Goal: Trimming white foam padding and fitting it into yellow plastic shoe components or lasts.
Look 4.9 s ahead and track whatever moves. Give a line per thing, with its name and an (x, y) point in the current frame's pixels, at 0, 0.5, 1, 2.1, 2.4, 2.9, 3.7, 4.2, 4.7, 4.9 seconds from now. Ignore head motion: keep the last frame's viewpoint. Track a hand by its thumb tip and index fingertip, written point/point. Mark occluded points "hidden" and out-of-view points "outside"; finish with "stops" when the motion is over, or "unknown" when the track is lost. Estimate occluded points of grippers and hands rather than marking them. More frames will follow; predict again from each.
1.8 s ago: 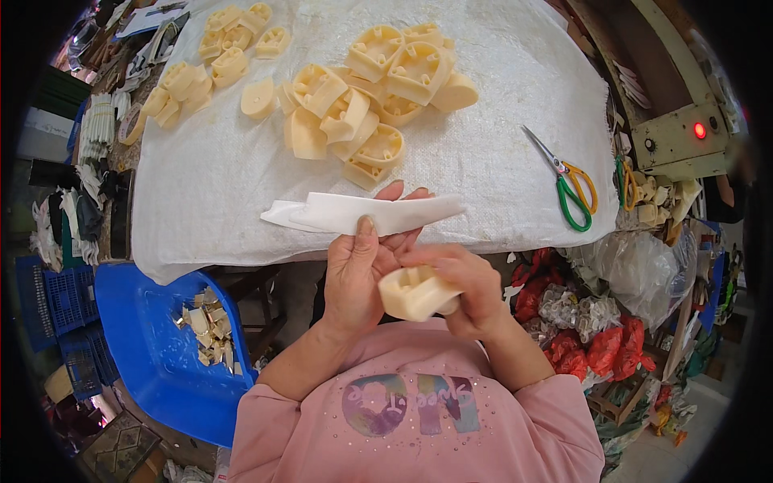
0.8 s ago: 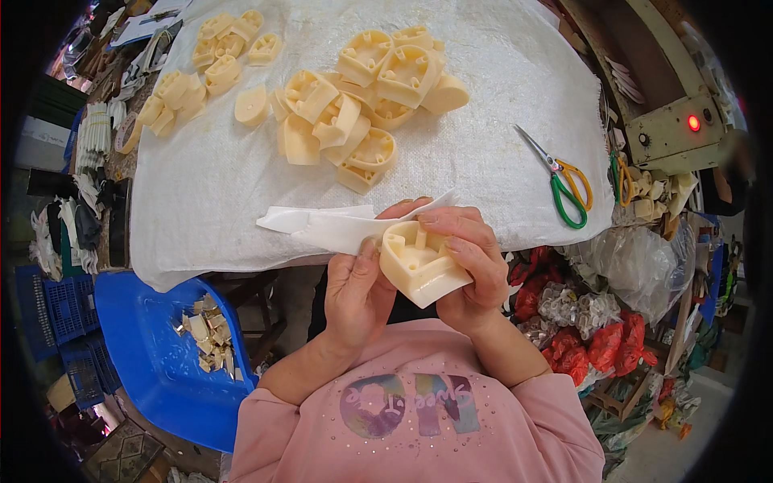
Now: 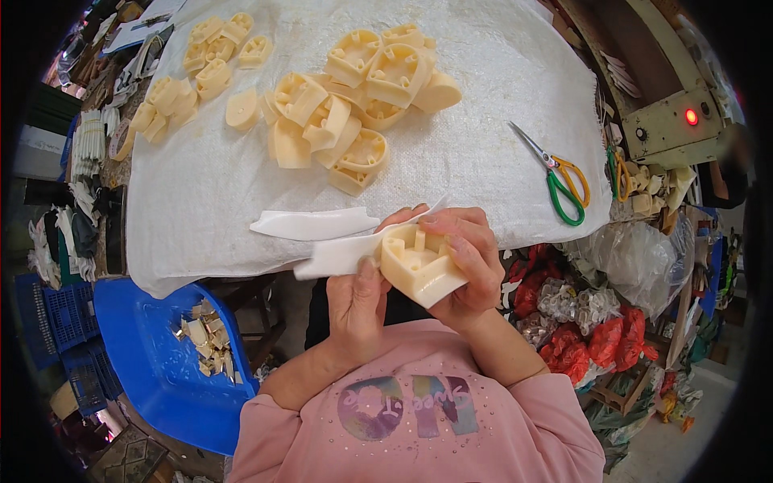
cream plastic shoe heel block: (422, 263) (403, 259) (406, 256) (405, 252) (408, 263) (403, 274) (406, 265) (403, 268) (403, 276) (408, 279)
white strip with gold foil face: (361, 250) (374, 252) (391, 256) (387, 257) (393, 267) (395, 265) (396, 258) (396, 262) stops
left hand: (370, 255)/(399, 208) (360, 254)/(377, 238) (379, 260)/(388, 241) (386, 270)/(381, 240) (383, 266)/(414, 247) (398, 270)/(419, 268) (386, 271)/(384, 263) (383, 268)/(385, 267) (389, 281)/(391, 261) (391, 282)/(391, 262)
right hand: (433, 250)/(448, 243) (430, 278)/(414, 262) (428, 281)/(417, 266) (421, 274)/(413, 262) (427, 279)/(417, 264) (423, 299)/(410, 282) (419, 282)/(418, 264) (425, 285)/(417, 271) stops

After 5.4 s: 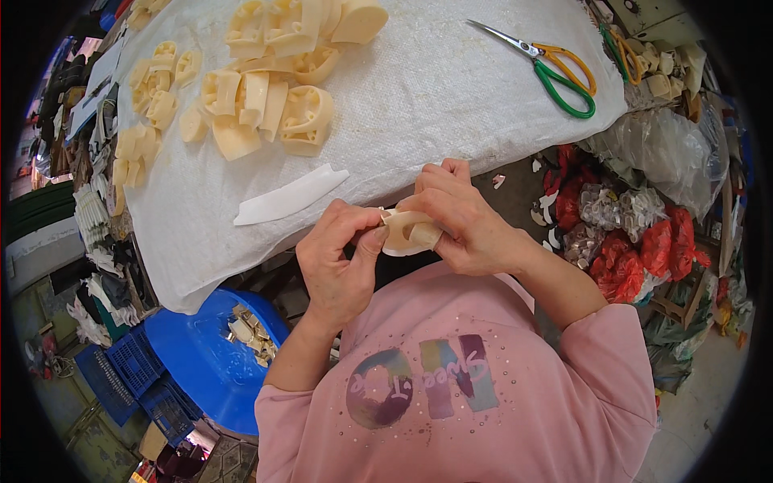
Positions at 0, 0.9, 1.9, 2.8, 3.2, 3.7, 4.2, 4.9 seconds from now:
cream plastic shoe heel block: (401, 233) (398, 228) (349, 211) (399, 220) (396, 208) (404, 222) (390, 204) (398, 202)
white strip with gold foil face: (385, 220) (384, 215) (365, 175) (390, 203) (391, 192) (399, 199) (404, 195) (409, 197)
left hand: (385, 225)/(380, 218) (391, 230)/(378, 212) (363, 231)/(345, 234) (398, 247)/(399, 258) (392, 232)/(390, 234) (411, 240)/(397, 244) (392, 217)/(378, 222) (396, 213)/(379, 219)
right hand: (434, 231)/(408, 221) (424, 227)/(402, 214) (430, 225)/(436, 169) (436, 224)/(415, 206) (432, 192)/(410, 171) (415, 226)/(385, 180) (420, 179)/(404, 128) (424, 197)/(420, 181)

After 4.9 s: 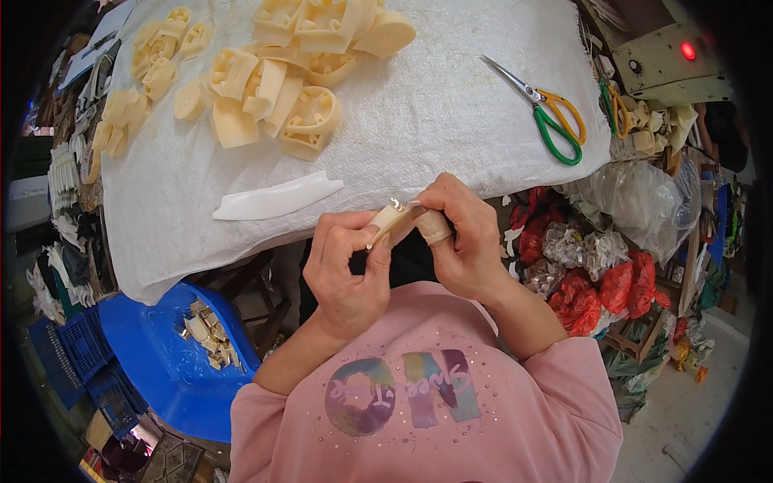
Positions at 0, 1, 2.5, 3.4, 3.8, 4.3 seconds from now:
cream plastic shoe heel block: (391, 221) (389, 236) (402, 254) (403, 249) (396, 238) (382, 248)
white strip with gold foil face: (403, 217) (405, 224) (423, 249) (395, 229) (395, 206) (384, 220)
left hand: (388, 231)/(371, 235) (383, 235)/(373, 232) (397, 239)/(387, 225) (407, 267)/(402, 260) (375, 224)/(397, 175) (362, 221)/(382, 189)
right hand: (417, 220)/(417, 204) (412, 221)/(401, 209) (415, 225)/(425, 232) (419, 239)/(404, 177) (401, 261)/(407, 184) (387, 276)/(394, 201)

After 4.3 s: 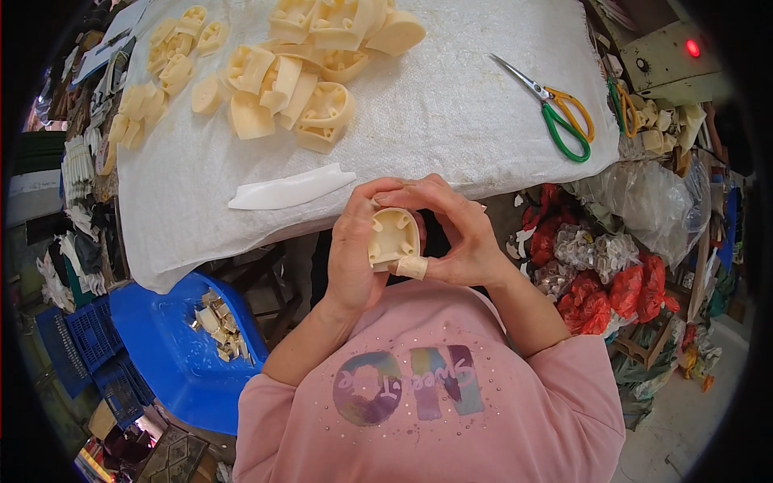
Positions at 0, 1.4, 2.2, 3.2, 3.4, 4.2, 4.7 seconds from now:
cream plastic shoe heel block: (393, 237) (388, 221) (404, 233) (405, 221) (410, 235) (389, 217) (383, 216)
white strip with gold foil face: (395, 210) (387, 193) (395, 205) (388, 196) (385, 217) (372, 190) (369, 187)
left hand: (373, 210)/(394, 181) (357, 193)/(368, 163) (364, 202)/(386, 169) (372, 207)/(382, 163) (409, 248)/(391, 174) (383, 213)/(379, 169) (381, 224)/(376, 166)
right hand: (397, 265)/(404, 190) (407, 227)/(384, 176) (410, 204)/(386, 193) (417, 197)/(396, 177) (407, 197)/(397, 200) (406, 214)/(387, 170) (405, 216)/(381, 166)

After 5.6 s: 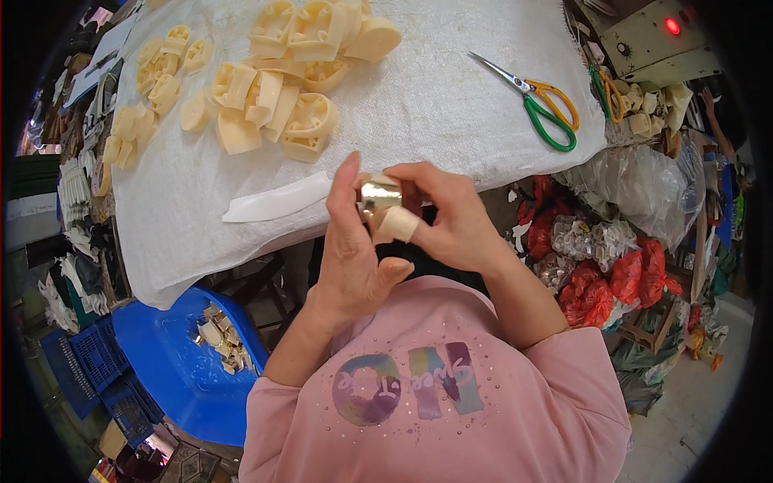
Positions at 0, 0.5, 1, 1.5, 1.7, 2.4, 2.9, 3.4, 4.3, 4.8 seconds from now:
cream plastic shoe heel block: (380, 204) (401, 228) (402, 223) (398, 208) (394, 208) (397, 207) (401, 221) (400, 217) (400, 205) (394, 200)
white strip with gold foil face: (380, 193) (389, 204) (395, 197) (410, 178) (398, 174) (411, 177) (407, 187) (389, 190) (402, 171) (399, 169)
left hand: (415, 252)/(346, 162) (400, 239)/(386, 188) (408, 237)/(381, 200) (401, 219)/(389, 176) (402, 223)/(391, 181) (401, 217)/(373, 170) (407, 231)/(398, 184) (406, 229)/(403, 196) (407, 226)/(396, 179) (402, 226)/(381, 195)
right hand: (378, 230)/(382, 183) (415, 187)/(407, 197) (423, 192)/(401, 190) (428, 189)/(398, 172) (412, 197)/(395, 164) (422, 178)/(392, 166) (414, 189)/(392, 183) (414, 189)/(392, 173) (421, 186)/(395, 163) (418, 190)/(391, 162)

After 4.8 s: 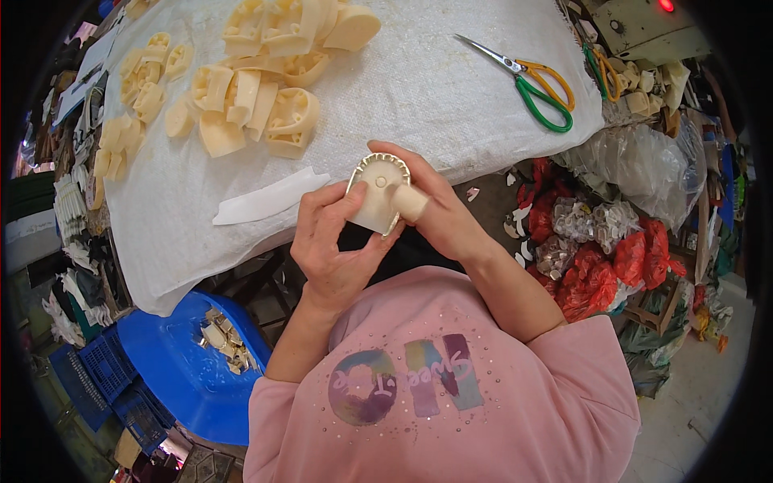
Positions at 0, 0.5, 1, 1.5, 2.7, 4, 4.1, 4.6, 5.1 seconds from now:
cream plastic shoe heel block: (378, 193) (410, 206) (371, 190) (361, 189) (378, 192) (372, 199) (374, 196) (382, 203) (384, 197)
white strip with gold foil face: (382, 161) (395, 180) (371, 183) (362, 187) (363, 189) (383, 207) (388, 206) (390, 220) (384, 174)
left hand: (390, 220)/(364, 189) (398, 224)/(394, 184) (359, 206)/(351, 166) (388, 221)/(339, 162) (395, 214)/(360, 155) (387, 214)/(348, 161) (388, 217)/(356, 163) (387, 234)/(369, 167) (394, 229)/(367, 168)
right hand: (403, 181)/(373, 154) (421, 148)/(371, 186) (416, 190)/(396, 171) (400, 202)/(391, 192) (389, 208)/(391, 197) (400, 187)/(400, 209) (408, 185)/(404, 205) (397, 227)/(406, 212) (428, 199)/(428, 153)

